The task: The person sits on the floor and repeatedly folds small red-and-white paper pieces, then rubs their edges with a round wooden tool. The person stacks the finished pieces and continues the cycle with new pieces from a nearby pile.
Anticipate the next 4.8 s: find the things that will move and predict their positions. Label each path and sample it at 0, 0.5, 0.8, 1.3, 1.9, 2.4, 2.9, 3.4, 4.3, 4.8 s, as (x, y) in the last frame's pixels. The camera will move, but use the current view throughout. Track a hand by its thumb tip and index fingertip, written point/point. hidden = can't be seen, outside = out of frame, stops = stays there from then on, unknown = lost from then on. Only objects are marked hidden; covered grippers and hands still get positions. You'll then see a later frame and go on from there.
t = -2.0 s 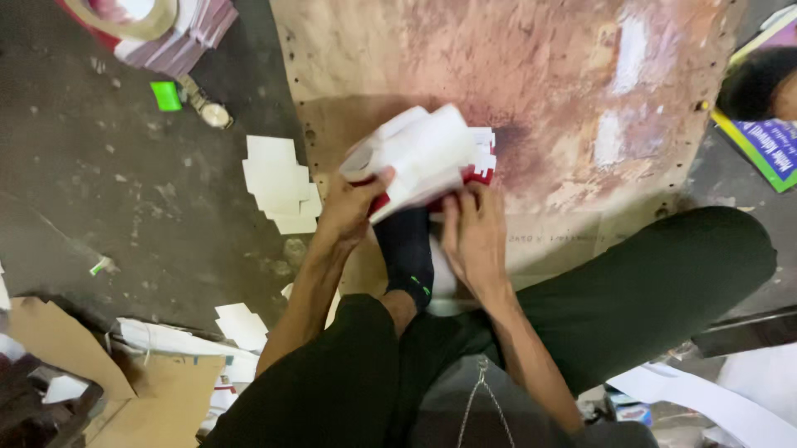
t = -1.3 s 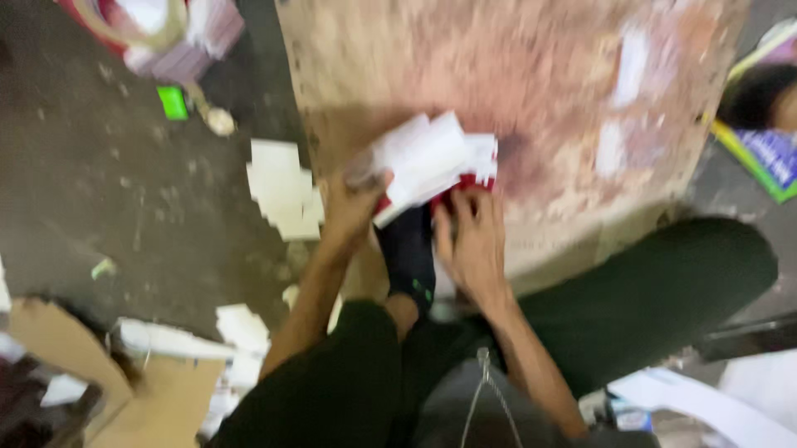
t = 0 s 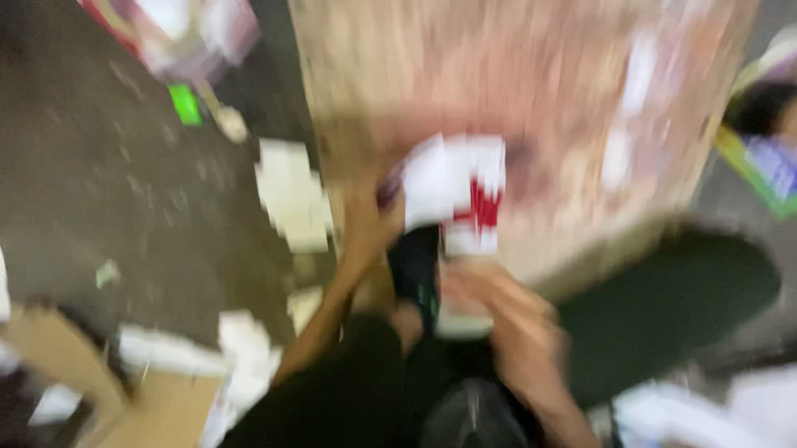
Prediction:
stack of red-and-white paper pieces: (448, 187) (441, 186) (452, 175) (454, 170) (456, 171) (454, 182) (448, 200) (433, 157) (453, 180) (453, 177)
left hand: (398, 193)/(391, 177) (414, 191)/(414, 172) (422, 182)/(415, 150) (413, 169)/(404, 142) (410, 172)/(398, 157) (418, 182)/(407, 165) (425, 190)/(417, 165) (418, 181)/(415, 162) (419, 166)/(405, 148) (426, 178)/(408, 151)
right hand: (472, 289)/(463, 266) (463, 215)/(470, 195) (461, 204)/(472, 176) (472, 202)/(477, 180) (474, 198)/(481, 173) (473, 200)/(482, 176) (483, 202)/(480, 192) (461, 214)/(468, 194) (461, 199)/(472, 178) (462, 199)/(469, 175)

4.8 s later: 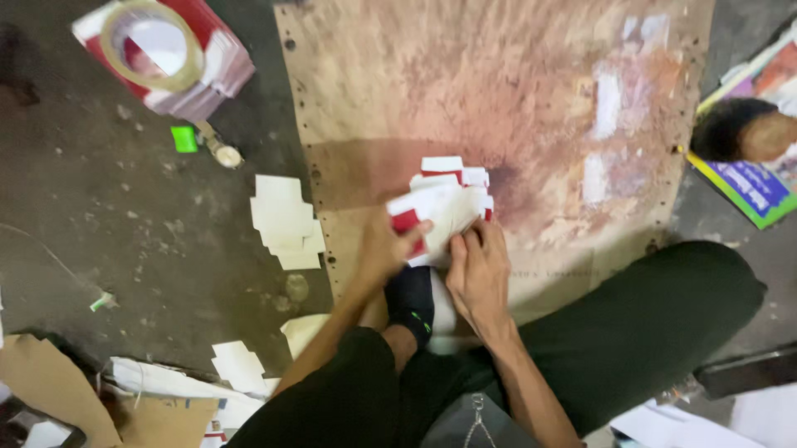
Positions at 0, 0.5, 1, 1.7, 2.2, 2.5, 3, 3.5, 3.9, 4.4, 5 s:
stack of red-and-white paper pieces: (443, 209) (436, 202) (430, 177) (443, 187) (445, 204) (445, 201) (426, 184) (440, 192) (452, 192) (447, 211) (448, 197)
left hand: (419, 211)/(402, 187) (410, 182)/(394, 170) (420, 190)/(409, 177) (414, 194)/(404, 183) (420, 196)/(405, 184) (418, 196)/(407, 182) (415, 193)/(404, 179) (410, 191)/(399, 189) (412, 196)/(408, 189) (434, 204)/(424, 188) (444, 227)/(444, 185)
right hand: (452, 229)/(458, 207) (448, 229)/(458, 205) (455, 232)/(461, 211) (444, 232)/(453, 201) (450, 232)/(453, 214) (449, 233)/(454, 216) (451, 236)/(457, 211) (441, 237)/(459, 218) (442, 238)/(456, 219) (456, 236)/(461, 218) (474, 195)/(478, 165)

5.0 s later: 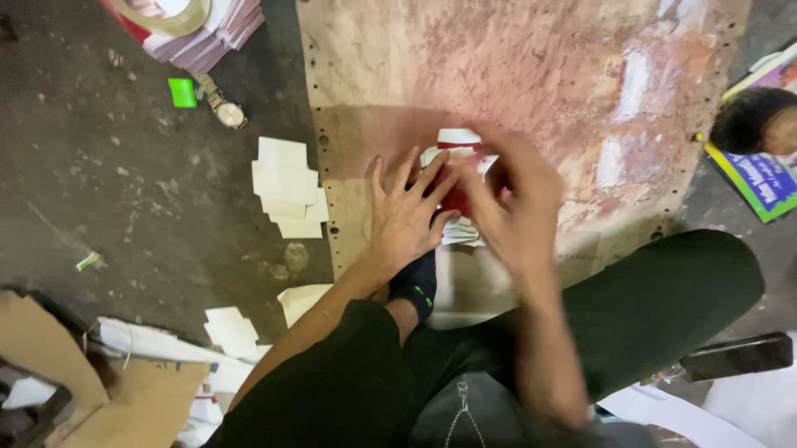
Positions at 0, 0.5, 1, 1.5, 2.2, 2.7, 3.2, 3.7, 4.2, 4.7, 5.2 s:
stack of red-and-white paper pieces: (460, 184) (461, 189) (454, 185) (467, 203) (485, 177) (468, 191) (485, 185) (442, 208) (442, 165) (444, 168) (423, 178)
left hand: (452, 215)/(456, 172) (450, 214)/(448, 146) (445, 197)/(444, 135) (417, 191)/(414, 168) (464, 217)/(469, 181) (470, 217)/(459, 138) (460, 215)/(479, 152) (458, 213)/(454, 176) (423, 200)/(428, 144) (450, 215)/(423, 129) (420, 175)/(427, 154)
right hand: (487, 183)/(492, 153) (484, 176)/(519, 145) (454, 214)/(484, 167) (458, 209)/(499, 156) (538, 173)/(519, 149) (520, 207)/(516, 151) (444, 263)/(471, 193) (483, 184)/(479, 155) (388, 249)/(435, 180) (446, 197)/(495, 128) (448, 214)/(463, 161)

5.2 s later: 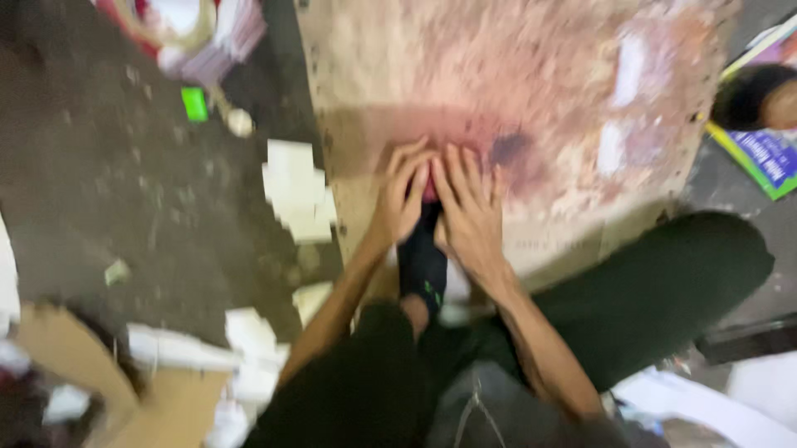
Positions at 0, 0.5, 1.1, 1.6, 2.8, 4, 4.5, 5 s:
stack of red-and-white paper pieces: (432, 187) (448, 206) (450, 188) (455, 198) (466, 210) (470, 157) (475, 132) (534, 113)
left hand: (429, 184)/(435, 166) (439, 196)/(434, 168) (442, 197)/(444, 190) (445, 208)/(445, 187) (447, 202)/(456, 185) (437, 184)/(442, 153) (426, 159)/(450, 127) (513, 122)/(516, 104)
right hand: (458, 220)/(468, 168) (454, 231)/(475, 194) (458, 225)/(467, 186) (467, 217)/(471, 181) (464, 202)/(479, 171) (514, 168)/(539, 140) (515, 116)/(544, 64) (507, 138)/(555, 95)

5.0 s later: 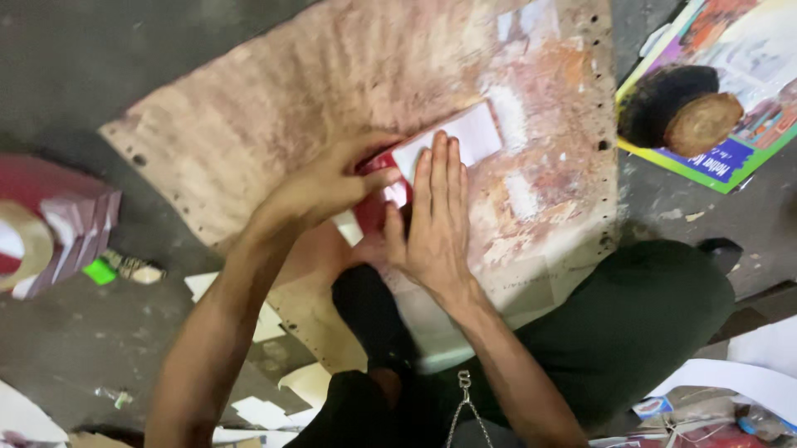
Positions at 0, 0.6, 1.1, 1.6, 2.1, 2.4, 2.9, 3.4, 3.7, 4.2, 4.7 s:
stack of red-and-white paper pieces: (417, 165) (420, 150) (418, 161) (421, 159) (442, 181) (439, 180) (413, 188) (423, 171) (429, 189) (439, 174) (402, 191)
round wooden brush with dark bristles: (681, 112) (681, 112) (681, 112) (681, 112) outside (785, 125) (467, 186) (446, 201) (498, 173) (711, 159) (441, 192)
left hand: (397, 180)/(401, 145) (373, 173)/(348, 147) (396, 207)/(413, 167) (398, 207)/(409, 176) (415, 221)/(414, 189) (413, 224)/(410, 187) (406, 216)/(369, 161) (407, 210)/(356, 156) (400, 208)/(357, 154) (409, 203)/(370, 155) (405, 209)/(357, 156)
right hand: (392, 209)/(425, 155) (393, 188)/(450, 129) (445, 173)/(523, 129) (425, 174)/(501, 132) (793, 151)/outside (769, 123)/outside (476, 215)/(515, 171) (420, 209)/(445, 170) (460, 180)/(488, 141) (671, 162)/(720, 151) (455, 211)/(496, 161)

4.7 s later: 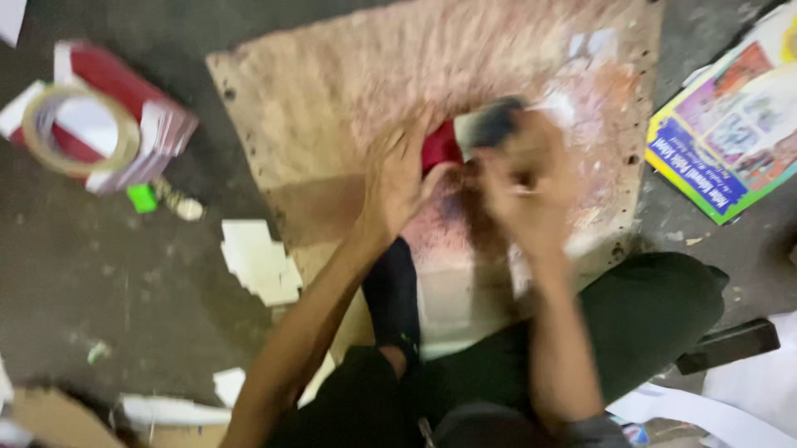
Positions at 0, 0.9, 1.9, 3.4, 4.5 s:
stack of red-and-white paper pieces: (458, 141) (479, 124) (486, 125) (491, 143) (496, 167)
round wooden brush with dark bristles: (504, 132) (551, 104) (530, 137) (655, 99) (655, 99)
smaller stack of red-and-white paper pieces: hidden hidden hidden (441, 134) (308, 99)
left hand: (455, 162)/(429, 98) (455, 163)/(434, 107) (464, 156)/(438, 91) (416, 139)/(409, 101) (496, 167)/(483, 133)
right hand: (514, 152)/(560, 108) (531, 131)/(561, 102) (537, 146)/(579, 120) (452, 175)/(536, 95) (517, 175)/(540, 132)

